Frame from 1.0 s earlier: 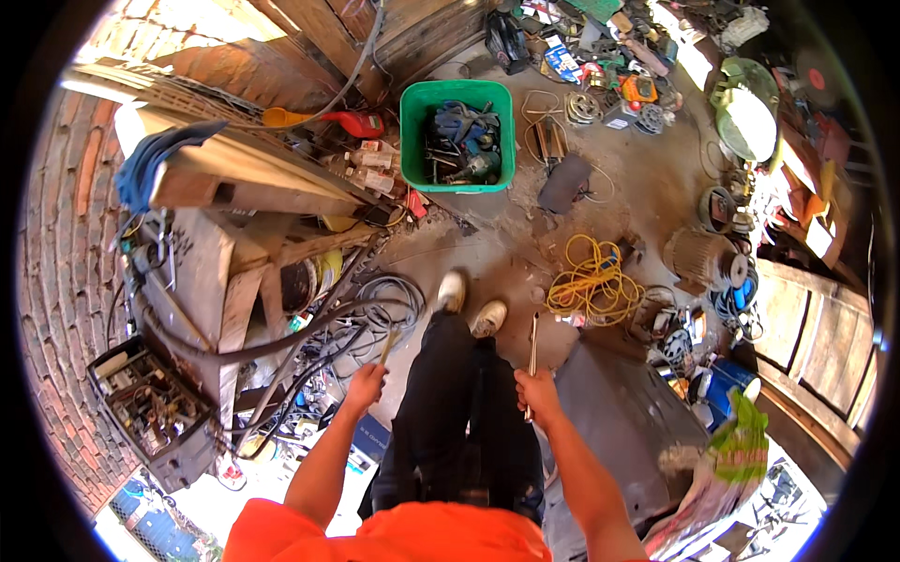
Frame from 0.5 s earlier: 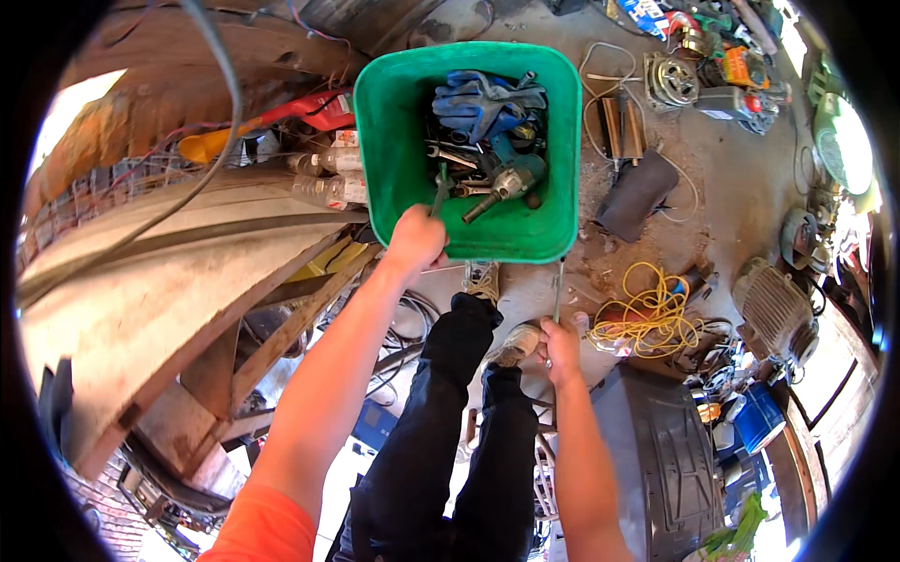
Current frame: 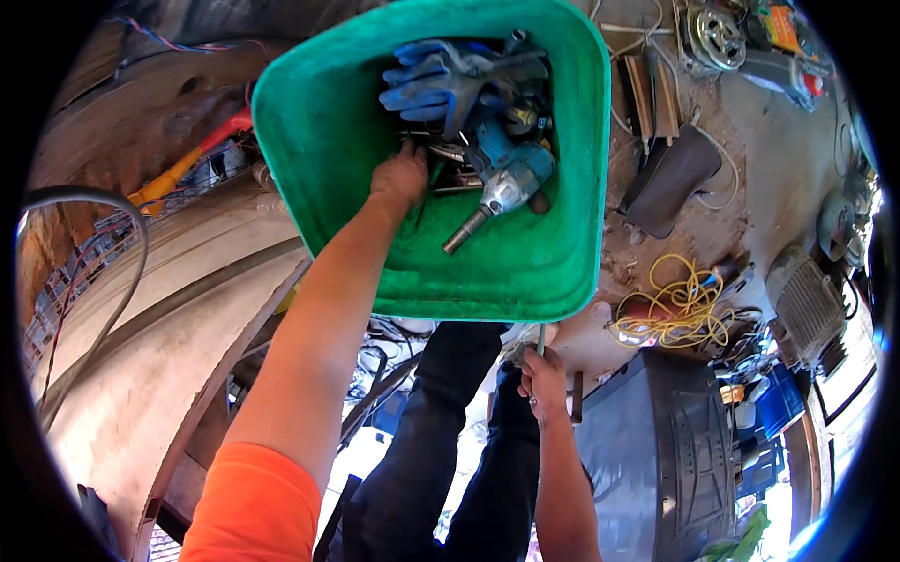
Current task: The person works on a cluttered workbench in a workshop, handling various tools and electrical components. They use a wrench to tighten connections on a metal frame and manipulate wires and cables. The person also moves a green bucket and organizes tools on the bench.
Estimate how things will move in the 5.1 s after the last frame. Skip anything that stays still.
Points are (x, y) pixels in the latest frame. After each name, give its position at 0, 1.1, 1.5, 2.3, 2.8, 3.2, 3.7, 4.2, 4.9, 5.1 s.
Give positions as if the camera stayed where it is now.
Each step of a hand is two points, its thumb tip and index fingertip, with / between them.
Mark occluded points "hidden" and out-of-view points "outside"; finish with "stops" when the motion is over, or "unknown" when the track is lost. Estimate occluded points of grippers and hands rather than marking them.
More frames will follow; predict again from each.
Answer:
large silver adjustable wrench: (540, 358) (587, 465) (592, 534) outside (423, 556) (419, 548) (418, 552) outside (325, 561) (323, 559)
slim ring-end spanner: hidden (325, 494) outside (311, 490) (303, 495) (304, 494) (304, 487) (303, 496) (305, 491) (309, 490)
left hand: (420, 171)/(418, 149) (308, 506)/(290, 497) outside (319, 497)/(324, 491) (311, 502)/(311, 495) (312, 501)/(313, 494) (309, 492)/(311, 486) (309, 503)/(311, 495) (309, 495)/(314, 491) (313, 495)/(313, 489)
right hand: (529, 351)/(528, 356) (572, 477)/(573, 480) (579, 535)/(580, 535) outside/(431, 561) (425, 557)/(428, 554) (422, 551)/(424, 547) (424, 558)/(426, 552) outside outside outside

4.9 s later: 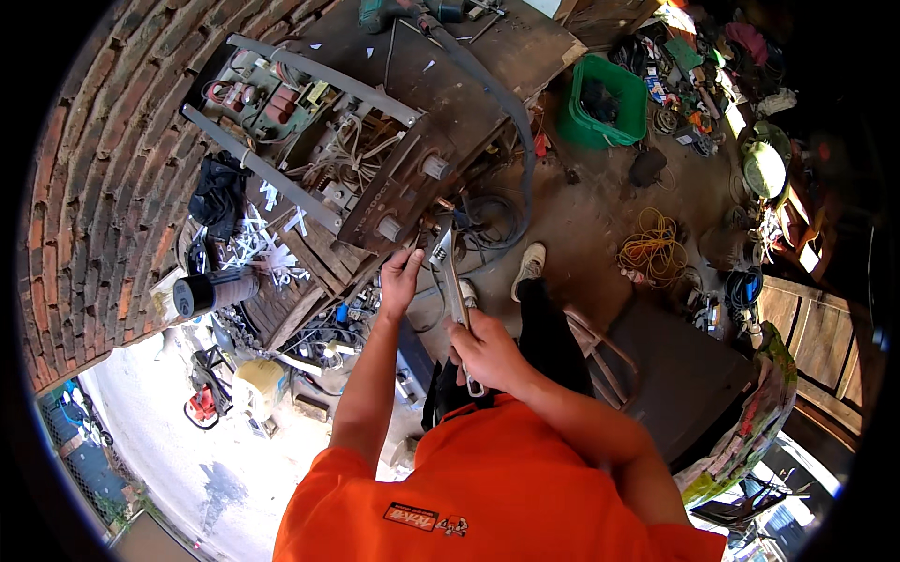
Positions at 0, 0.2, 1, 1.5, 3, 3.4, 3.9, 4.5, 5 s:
large silver adjustable wrench: (456, 302) (449, 303) (442, 320) (437, 326) (572, 246) (653, 216) (617, 195) hidden hidden
slim ring-end spanner: (415, 247) (407, 260) hidden hidden (410, 348) (513, 273) (585, 123) stops
left hand: (419, 253)/(424, 253) (410, 267)/(416, 258) (400, 287)/(395, 279) (396, 295)/(393, 285) (412, 360)/(410, 366) (506, 294)/(511, 302) (585, 131)/(582, 138) (568, 135)/(559, 126) (587, 101)/(593, 98)
right hand: (453, 326)/(449, 335) (446, 336)/(440, 341) (445, 360)/(439, 350) (442, 370)/(437, 356) (594, 291)/(579, 289) (657, 225)/(654, 232) (618, 201)/(620, 208) (603, 215)/(606, 218) (646, 137)/(645, 136)

